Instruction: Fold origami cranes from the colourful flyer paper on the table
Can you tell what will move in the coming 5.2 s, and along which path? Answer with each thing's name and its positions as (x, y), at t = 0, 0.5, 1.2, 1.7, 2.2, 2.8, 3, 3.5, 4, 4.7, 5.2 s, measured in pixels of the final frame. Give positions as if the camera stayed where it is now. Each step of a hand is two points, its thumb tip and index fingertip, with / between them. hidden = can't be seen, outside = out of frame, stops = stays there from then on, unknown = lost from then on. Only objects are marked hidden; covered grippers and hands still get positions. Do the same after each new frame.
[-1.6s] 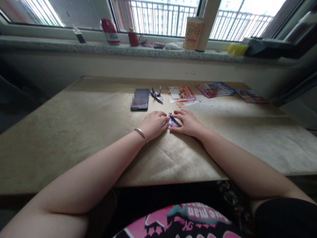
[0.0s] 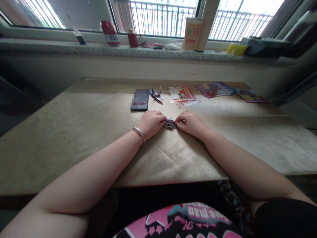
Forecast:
right hand: (177, 123)/(176, 125) (174, 123)/(173, 123) (174, 123)/(175, 125) (177, 124)/(178, 124) (176, 124)/(175, 120) (174, 124)/(171, 123) (173, 124)/(173, 124) (175, 125)/(179, 126) (180, 126)/(182, 127) (178, 120)/(179, 124) (176, 122)/(176, 122)

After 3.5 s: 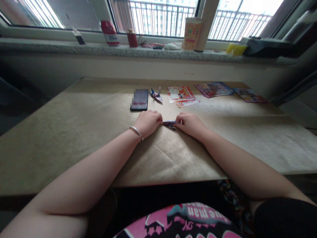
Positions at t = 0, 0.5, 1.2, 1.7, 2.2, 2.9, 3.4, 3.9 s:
left hand: (161, 122)/(160, 123) (162, 122)/(160, 123) (168, 126)/(170, 123) (165, 121)/(165, 122) (168, 124)/(167, 123) (164, 125)/(167, 127) (163, 120)/(165, 121) (164, 124)/(166, 123)

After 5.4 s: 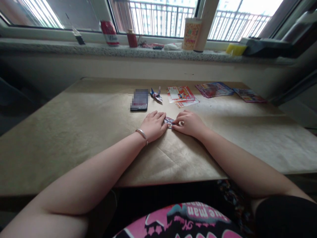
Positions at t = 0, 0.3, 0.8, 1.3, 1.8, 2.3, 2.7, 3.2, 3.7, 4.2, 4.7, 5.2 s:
left hand: (167, 123)/(166, 114) (168, 123)/(169, 113) (168, 125)/(167, 126) (168, 123)/(168, 126) (169, 122)/(172, 114) (175, 124)/(172, 113) (169, 118)/(171, 111) (169, 119)/(169, 111) (169, 120)/(168, 119) (170, 120)/(168, 115) stops
right hand: (172, 127)/(173, 125) (170, 128)/(171, 124) (170, 127)/(170, 117) (172, 120)/(169, 113) (168, 126)/(171, 110) (174, 118)/(171, 111) (175, 118)/(172, 110) (176, 118)/(172, 110) (176, 119)/(174, 119) (174, 120)/(173, 115) (176, 119)/(174, 118) (174, 124)/(173, 122)

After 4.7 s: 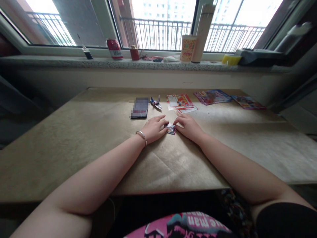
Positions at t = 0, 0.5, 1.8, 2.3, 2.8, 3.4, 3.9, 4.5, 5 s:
partly folded colourful flyer paper: (171, 129) (170, 128) (171, 126) (172, 125) (173, 123) (171, 123) stops
left hand: (168, 129)/(169, 123) (167, 127)/(168, 123) (168, 125)/(166, 127) (168, 126)/(166, 129) (164, 122)/(163, 129) (164, 122)/(167, 118) (167, 125)/(168, 124) stops

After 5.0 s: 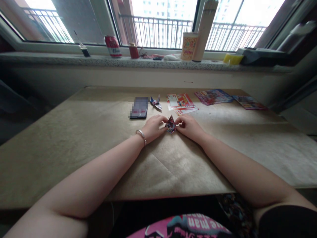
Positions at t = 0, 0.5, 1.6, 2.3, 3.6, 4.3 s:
left hand: (168, 128)/(168, 124) (167, 129)/(169, 127) (165, 130)/(168, 131) (163, 130)/(166, 130) (167, 129)/(166, 123) (165, 125)/(170, 123)

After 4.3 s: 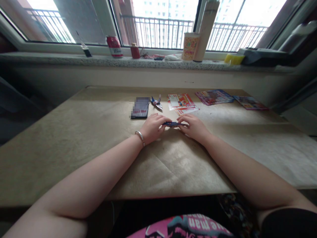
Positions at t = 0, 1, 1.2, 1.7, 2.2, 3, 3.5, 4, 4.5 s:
left hand: (166, 125)/(170, 123) (170, 132)/(174, 133) (169, 132)/(172, 134) (170, 131)/(171, 132) (167, 128)/(168, 127) (167, 126)/(165, 122) (167, 125)/(166, 122) (167, 127)/(165, 126) (165, 126)/(165, 127)
right hand: (180, 125)/(178, 125) (178, 128)/(175, 129) (177, 127)/(175, 126) (177, 129)/(177, 131) (175, 130)/(172, 132) (174, 128)/(174, 129) (173, 127)/(173, 120) (174, 125)/(172, 125) (174, 127)/(172, 126)

